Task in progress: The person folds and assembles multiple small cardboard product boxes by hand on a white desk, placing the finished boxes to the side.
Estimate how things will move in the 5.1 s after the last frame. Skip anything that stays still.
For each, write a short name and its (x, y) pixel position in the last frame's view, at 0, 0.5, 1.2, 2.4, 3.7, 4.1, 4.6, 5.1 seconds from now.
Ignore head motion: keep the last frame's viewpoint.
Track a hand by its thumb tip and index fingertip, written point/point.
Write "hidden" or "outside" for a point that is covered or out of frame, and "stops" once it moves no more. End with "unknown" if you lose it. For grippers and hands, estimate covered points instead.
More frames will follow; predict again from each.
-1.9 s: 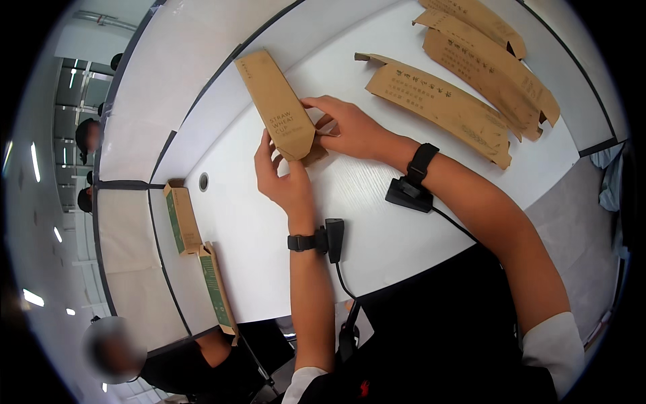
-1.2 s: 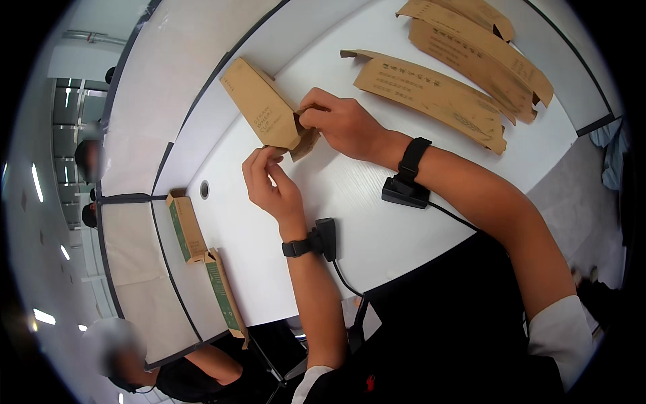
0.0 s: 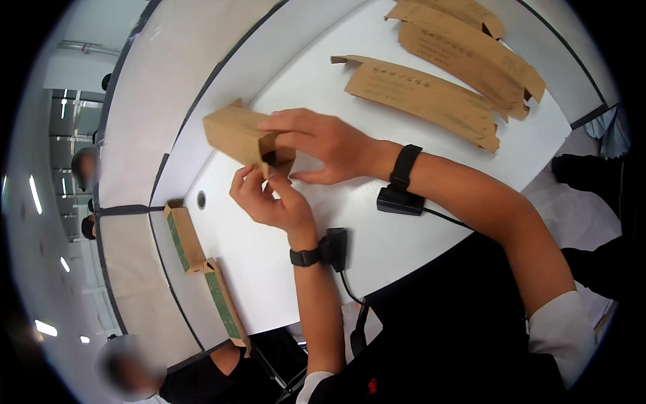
brown cardboard product box: (247, 136) (243, 138) (243, 134) (258, 122) (250, 129) (254, 124) (276, 109) (284, 103)
left hand: (265, 170)/(256, 170) (280, 168)/(258, 165) (280, 165)/(262, 149) (284, 159)/(266, 167) (272, 161)/(241, 165) (270, 163)/(240, 154) (283, 154)/(249, 148) (293, 157)/(247, 143)
right hand: (296, 171)/(275, 147) (288, 160)/(278, 150) (287, 155)/(276, 151) (280, 170)/(268, 163) (289, 154)/(265, 153) (293, 154)/(265, 130) (293, 166)/(273, 157) (299, 145)/(287, 127)

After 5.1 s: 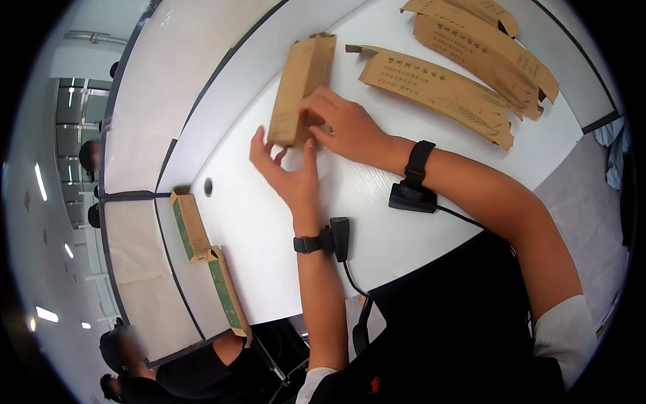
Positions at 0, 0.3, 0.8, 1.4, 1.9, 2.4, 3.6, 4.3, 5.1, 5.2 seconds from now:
brown cardboard product box: (301, 89) (309, 83) (310, 86) (183, 210) (176, 235) (182, 235) stops
brown cardboard product box: (229, 293) (229, 293) (229, 293) (229, 293) (229, 293) (215, 294) (293, 171) hidden hidden hidden
left hand: (308, 143)/(262, 126) (307, 147)/(279, 125) (316, 136)/(279, 119) (194, 244)/(173, 242) (193, 246)/(167, 254) (243, 289)/(215, 284) (269, 130)/(248, 146) (275, 138)/(255, 142) (262, 137)/(248, 143) (263, 139)/(247, 145)
right hand: (315, 131)/(303, 113) (323, 117)/(307, 101) (324, 111)/(315, 87) (327, 104)/(320, 86) (337, 99)/(328, 91) (329, 104)/(326, 100) (605, 172)/(605, 116) (588, 173)/(581, 120) (587, 170)/(571, 98) (598, 184)/(586, 110)

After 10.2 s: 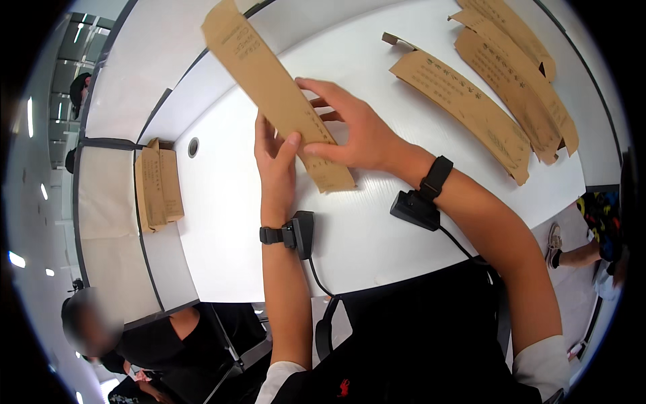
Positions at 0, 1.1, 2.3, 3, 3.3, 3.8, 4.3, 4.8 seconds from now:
brown cardboard product box: (275, 93) (306, 88) (291, 88) (288, 89) (278, 95) (269, 111) (272, 104) (284, 105)
left hand: (299, 133)/(275, 100) (305, 136)/(283, 101) (277, 136)/(272, 131) (304, 135)/(272, 127) (303, 134)/(274, 124) (258, 141)/(272, 144) (260, 143)/(273, 152) (257, 147)/(265, 157)
right hand: (310, 147)/(300, 81) (324, 127)/(315, 72) (335, 114)/(332, 105) (326, 126)/(320, 104) (326, 124)/(319, 107) (314, 146)/(301, 122) (308, 154)/(302, 123) (313, 153)/(302, 129)

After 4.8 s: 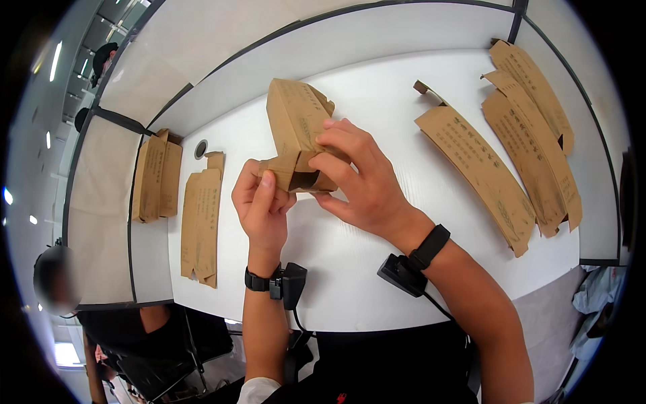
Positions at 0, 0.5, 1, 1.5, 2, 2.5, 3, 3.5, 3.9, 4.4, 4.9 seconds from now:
brown cardboard product box: (301, 133) (317, 120) (316, 120) (318, 121) (316, 121) (295, 114) (187, 140) (120, 177) (122, 185) stops
brown cardboard product box: (202, 223) (202, 223) (202, 223) (202, 223) (202, 223) (202, 223) (202, 223) (202, 223) (201, 210) (297, 142) (304, 110)
left hand: (265, 171)/(270, 182) (314, 181)/(306, 171) (310, 177)/(306, 166) (312, 173)/(292, 159) (306, 168)/(288, 144) (308, 163)/(269, 142) (226, 162)/(185, 154) (136, 192)/(114, 191) (224, 221)/(188, 202) (300, 141)/(288, 126) (321, 158)/(300, 121)
right hand: (320, 188)/(315, 164) (323, 172)/(317, 155) (318, 175)/(312, 160) (326, 170)/(315, 151) (328, 173)/(316, 131) (321, 197)/(294, 154) (337, 171)/(324, 125) (331, 173)/(320, 130) (329, 173)/(319, 136) (323, 165)/(331, 122) (325, 161)/(354, 91)

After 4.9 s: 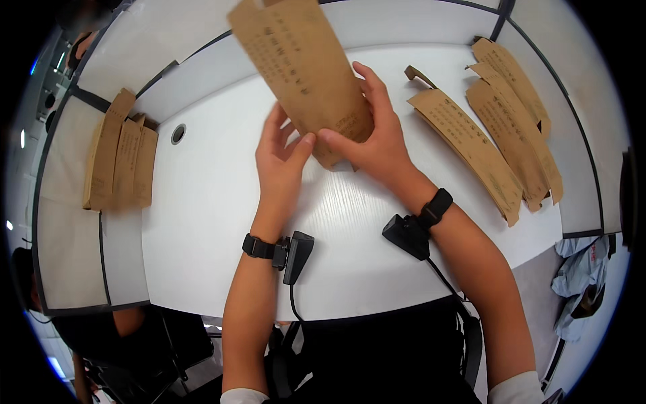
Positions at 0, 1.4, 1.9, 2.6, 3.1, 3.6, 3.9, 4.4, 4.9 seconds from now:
brown cardboard product box: (308, 79) (318, 85) (323, 83) (328, 78) (319, 83) (318, 86) (329, 84) (325, 86) (237, 97)
left hand: (314, 135)/(291, 100) (287, 135)/(287, 122) (306, 144)/(296, 124) (306, 142)/(306, 135) (297, 135)/(294, 141) (296, 133)/(295, 142) (300, 132)/(274, 119) (313, 138)/(278, 104) (245, 132)/(191, 121)
right hand: (320, 136)/(349, 70) (338, 128)/(327, 105) (334, 128)/(317, 91) (331, 126)/(313, 89) (323, 131)/(299, 103) (321, 130)/(297, 102) (330, 129)/(315, 83) (336, 132)/(312, 86) (323, 138)/(301, 108)

